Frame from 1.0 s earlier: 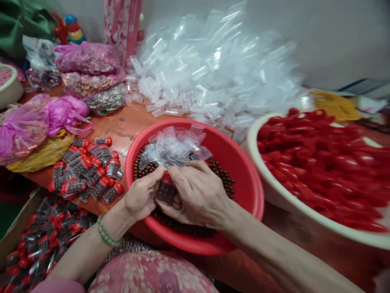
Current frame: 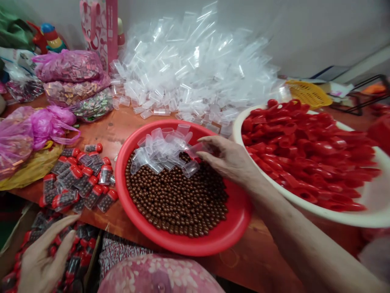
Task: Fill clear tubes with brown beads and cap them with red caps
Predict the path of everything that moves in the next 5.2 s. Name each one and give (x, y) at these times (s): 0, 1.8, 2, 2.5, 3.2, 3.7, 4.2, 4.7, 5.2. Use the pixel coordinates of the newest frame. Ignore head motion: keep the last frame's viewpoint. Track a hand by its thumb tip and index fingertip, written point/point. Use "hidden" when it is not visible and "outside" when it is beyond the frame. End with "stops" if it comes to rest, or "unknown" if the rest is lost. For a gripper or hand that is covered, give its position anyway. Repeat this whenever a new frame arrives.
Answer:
clear plastic tube: (194, 151) hidden (161, 192) (177, 195) (167, 184) (158, 180) (157, 179) (160, 175) (148, 167)
red plastic cap: hidden (194, 154) (194, 154) (194, 154) (189, 152) (205, 186) (183, 208) (183, 170) (167, 168)
right hand: (196, 153)/(193, 146) (163, 200)/(157, 198) (161, 207)/(154, 190) (181, 221)/(168, 199) (194, 157)/(195, 154) (208, 182)/(205, 186) (180, 212)/(186, 217) (201, 160)/(199, 150) (179, 178)/(166, 157)

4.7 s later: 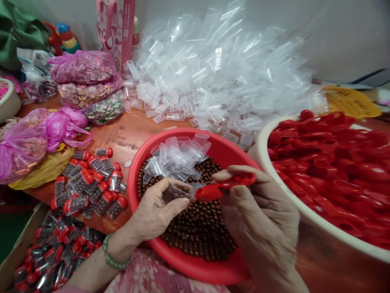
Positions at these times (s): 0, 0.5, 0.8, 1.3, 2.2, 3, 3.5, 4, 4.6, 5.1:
clear plastic tube: (179, 193) (165, 182) (171, 188) (176, 196) (178, 198) (175, 198) (180, 224) (191, 225) (57, 257) hidden
red plastic cap: (208, 193) (188, 187) (185, 183) (203, 186) (186, 187) (175, 186) (179, 208) (185, 207) (60, 248) hidden
clear plastic tube: hidden hidden hidden hidden hidden hidden hidden hidden (197, 188) (185, 193)
left hand: (198, 201)/(192, 191) (178, 186)/(176, 179) (187, 192)/(182, 185) (197, 201)/(190, 196) (192, 204)/(188, 195) (191, 200)/(191, 195) (175, 186)/(204, 220) (181, 192)/(183, 212) (59, 238)/(67, 251) unknown
right hand: (230, 183)/(227, 171) (198, 196)/(187, 174) (195, 196)/(180, 175) (204, 188)/(196, 178) (188, 189)/(184, 181) (169, 204)/(175, 179) (174, 220)/(177, 199) (177, 222)/(176, 206) (200, 193)/(194, 185) (188, 203)/(183, 207)

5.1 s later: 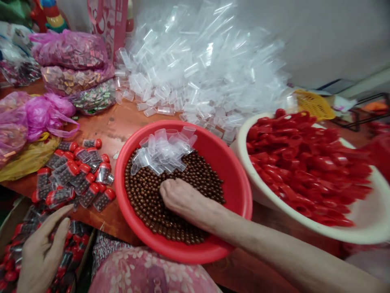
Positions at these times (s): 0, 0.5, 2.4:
clear plastic tube: (170, 184) (157, 189) (167, 184)
right hand: (171, 192)/(167, 196) (159, 201)/(151, 192) (272, 134)/(273, 133)

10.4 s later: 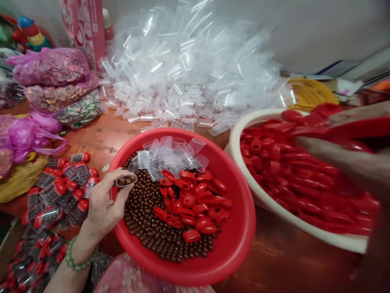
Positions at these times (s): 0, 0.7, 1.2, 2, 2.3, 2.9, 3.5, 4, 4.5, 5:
clear plastic tube: (124, 182) (131, 204) (130, 209) (125, 199) (129, 198) (136, 206) (134, 210) (138, 206) (133, 201) (126, 211)
handful of red caps: (341, 127) (192, 172) (182, 171) stops
red plastic cap: hidden hidden hidden hidden (165, 179) (163, 195) (137, 203) (141, 205) (145, 211) (162, 193)
left hand: (130, 185)/(133, 176) (141, 214)/(145, 204) (137, 215)/(141, 207) (132, 205)/(135, 198) (134, 204)/(139, 196) (145, 217)/(148, 207) (144, 218)/(141, 220) (145, 216)/(150, 212) (142, 208)/(147, 204) (141, 227)/(143, 216)
right hand: (281, 141)/(299, 139) (189, 185)/(184, 176) (163, 195)/(163, 195) unknown

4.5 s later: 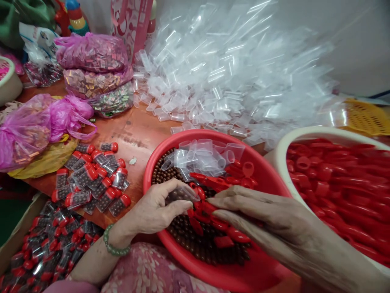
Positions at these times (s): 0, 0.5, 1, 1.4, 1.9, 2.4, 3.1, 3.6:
clear plastic tube: (182, 195) (186, 204) (191, 198) (182, 188) (182, 186) (187, 184) (191, 203) (188, 203)
red plastic cap: (208, 207) (229, 192) (226, 193) (206, 189) (208, 195) (220, 186) (226, 188) (199, 197)
left hand: (195, 203)/(198, 201) (212, 222)/(205, 211) (223, 214)/(206, 198) (212, 193)/(201, 183) (208, 186)/(200, 185) (213, 185)/(211, 183) (240, 226)/(201, 211) (248, 241)/(209, 217)
right hand: (217, 214)/(204, 213) (237, 193)/(227, 178) (232, 191)/(234, 188) (212, 195)/(212, 191) (199, 201)/(201, 187) (214, 191)/(222, 177) (225, 197)/(235, 174) (206, 205)/(198, 193)

